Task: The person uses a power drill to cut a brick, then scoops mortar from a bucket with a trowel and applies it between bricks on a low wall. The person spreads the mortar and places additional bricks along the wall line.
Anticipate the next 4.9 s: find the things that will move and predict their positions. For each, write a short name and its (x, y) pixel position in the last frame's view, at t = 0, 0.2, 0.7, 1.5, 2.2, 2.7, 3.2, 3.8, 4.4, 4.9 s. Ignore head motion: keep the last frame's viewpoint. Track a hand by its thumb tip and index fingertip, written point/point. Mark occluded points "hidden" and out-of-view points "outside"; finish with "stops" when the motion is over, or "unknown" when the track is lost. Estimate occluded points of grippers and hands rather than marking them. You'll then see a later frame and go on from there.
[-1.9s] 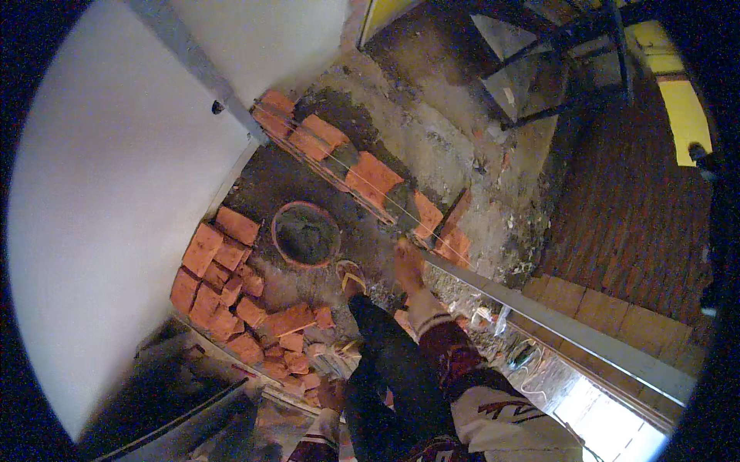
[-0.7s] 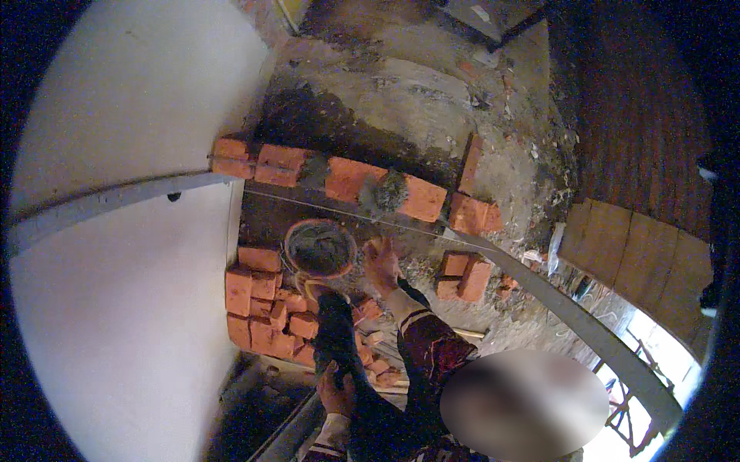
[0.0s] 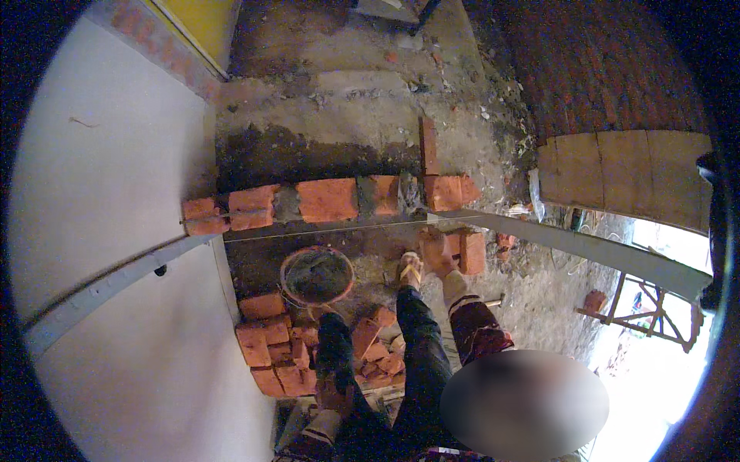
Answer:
wooden-handled mortar trowel: (412, 202) (419, 202) (422, 215) (400, 167) (374, 237) (364, 243) (339, 267) (334, 288) (338, 272) (335, 286)
left hand: (353, 386)/(330, 370) (361, 388)/(336, 373) (369, 384)/(347, 371) (370, 376)/(348, 365) (372, 374)/(349, 363) (373, 374)/(352, 363) (378, 382)/(357, 370) (374, 392)/(354, 378) stops
right hand: (417, 230)/(415, 233) (433, 228)/(426, 232) (431, 251)/(428, 242) (419, 236)/(420, 208) (414, 275)/(399, 245) (387, 259)/(386, 245) (358, 284)/(362, 276) (357, 299)/(350, 287) (357, 288)/(362, 282) (360, 299)/(355, 288)

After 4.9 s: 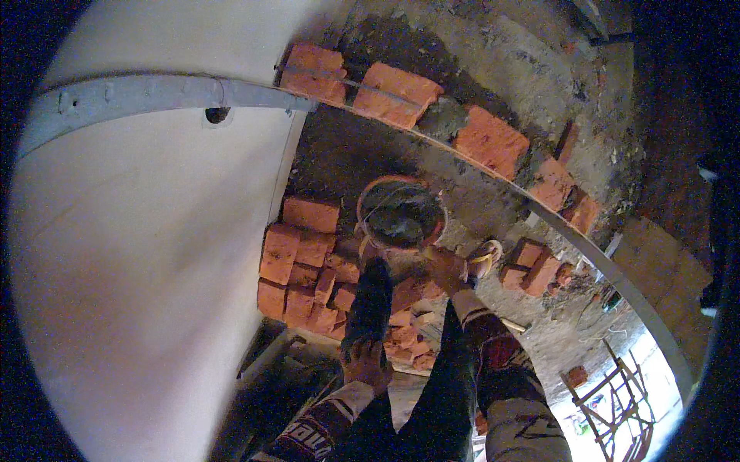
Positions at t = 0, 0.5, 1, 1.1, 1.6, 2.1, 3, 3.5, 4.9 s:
wooden-handled mortar trowel: (405, 233) (418, 224) (397, 233) (393, 236) (526, 264) (569, 223) (547, 215) (561, 225) (576, 287)
left hand: (387, 367)/(376, 342) (389, 365)/(377, 341) (383, 366)/(372, 344) (382, 364)/(371, 341) (383, 352)/(372, 328) (380, 349)/(368, 323) (375, 346)/(364, 322) (379, 348)/(365, 324) (395, 342)/(382, 324)
right hand: (425, 261)/(424, 246) (426, 256)/(433, 251) (412, 255)/(417, 249) (411, 264)/(415, 254) (517, 296)/(518, 291) (549, 256)/(559, 246) (527, 251)/(527, 249) (539, 271)/(542, 265) (573, 333)/(584, 302)

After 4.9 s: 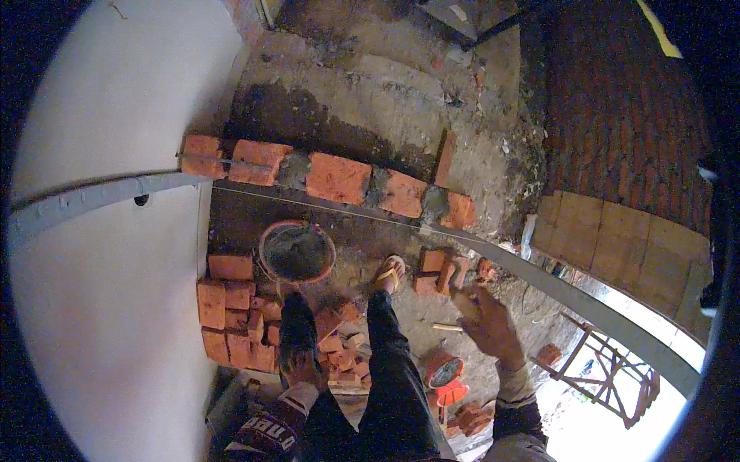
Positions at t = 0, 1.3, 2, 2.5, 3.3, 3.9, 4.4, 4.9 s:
wooden-handled mortar trowel: (447, 275) (322, 243) (321, 244) (325, 256) (313, 269) (345, 185) (342, 180) (325, 178)
left hand: (324, 363)/(307, 348) (336, 373)/(319, 358) stops
right hand: (459, 316)/(461, 286) (341, 265)/(345, 251) (327, 274)/(333, 261) (343, 279)/(344, 271) (330, 282)/(337, 272) (361, 232)/(365, 216) (330, 227)/(340, 216) (300, 222)/(314, 209)

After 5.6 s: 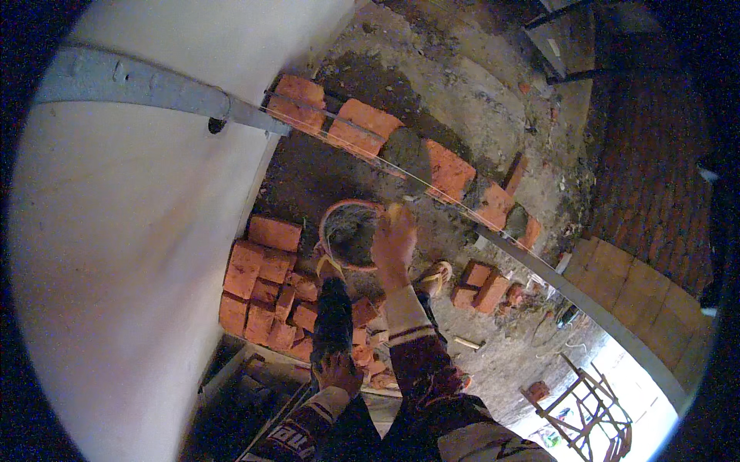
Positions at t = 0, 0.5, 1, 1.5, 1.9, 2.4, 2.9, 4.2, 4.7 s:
wooden-handled mortar trowel: (413, 174) (414, 171) (413, 174) (412, 169) (419, 216) (370, 167) (455, 234) (373, 251) (376, 240)
right hand: (380, 215)/(398, 205) (379, 208)/(397, 199) (406, 211)/(398, 213) (399, 212)/(411, 209) (422, 263)/(431, 242) (387, 202)/(391, 194) (448, 266)/(456, 254) (393, 273)/(392, 266) (387, 266)/(391, 261)

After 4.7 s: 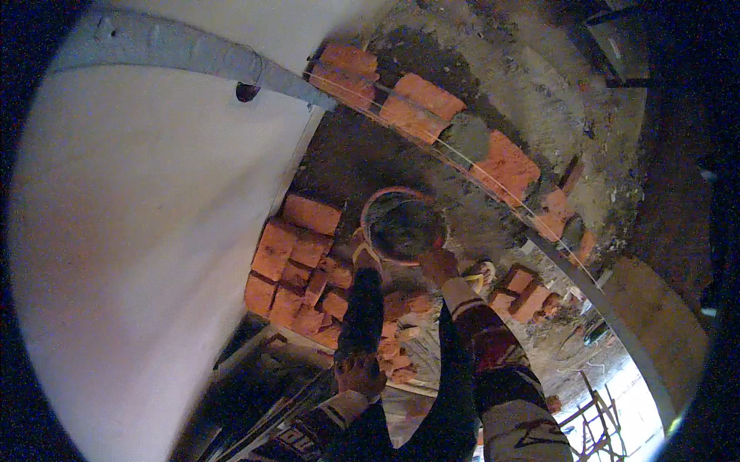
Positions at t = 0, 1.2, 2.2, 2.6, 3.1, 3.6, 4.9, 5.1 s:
wooden-handled mortar trowel: (420, 231) (405, 248) (351, 49) (377, 42) (348, 37) (349, 37) (430, 233) (402, 230)
left hand: (383, 375)/(371, 353) (390, 370)/(376, 350) (405, 348)/(387, 329) (404, 349)/(387, 333) (403, 352)/(385, 335) (403, 353)/(386, 336) (390, 366)/(375, 346) (383, 374)/(370, 353)
right hand: (428, 260)/(433, 254) (424, 273)/(423, 261) (385, 62)/(422, 71) (405, 59)/(414, 49) (384, 54)/(380, 48) (383, 56)/(392, 46) (440, 256)/(443, 254) (410, 260)/(415, 256)

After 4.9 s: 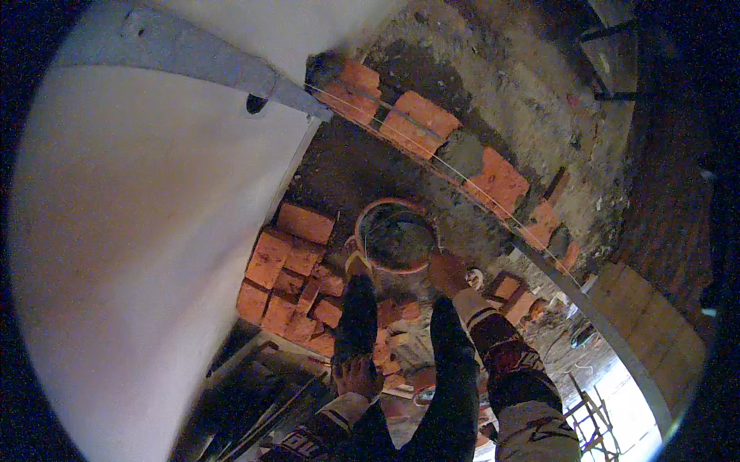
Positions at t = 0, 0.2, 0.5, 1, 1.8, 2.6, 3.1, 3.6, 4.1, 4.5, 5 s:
wooden-handled mortar trowel: (420, 244) (392, 241) (404, 255) (391, 242) (466, 268) (478, 119) (396, 149) (427, 173) (391, 234) (402, 233) (416, 237)
left hand: (382, 373)/(367, 354) (376, 381)/(362, 360) (377, 381)/(362, 361) (376, 379)/(360, 359) (391, 365)/(375, 345) (399, 356)/(381, 338) (396, 361)/(379, 343) (395, 360)/(376, 343) (388, 373)/(372, 355) (387, 374)/(371, 357) (383, 257)/(361, 244)
right hand: (429, 266)/(432, 264) (400, 269)/(404, 266) (418, 273)/(419, 261) (401, 269)/(407, 265) (505, 307)/(502, 282) (512, 157)/(521, 152) (407, 199)/(419, 187) (433, 217)/(444, 203) (408, 242)/(408, 230) (414, 251)/(411, 239) (434, 254)/(435, 240)

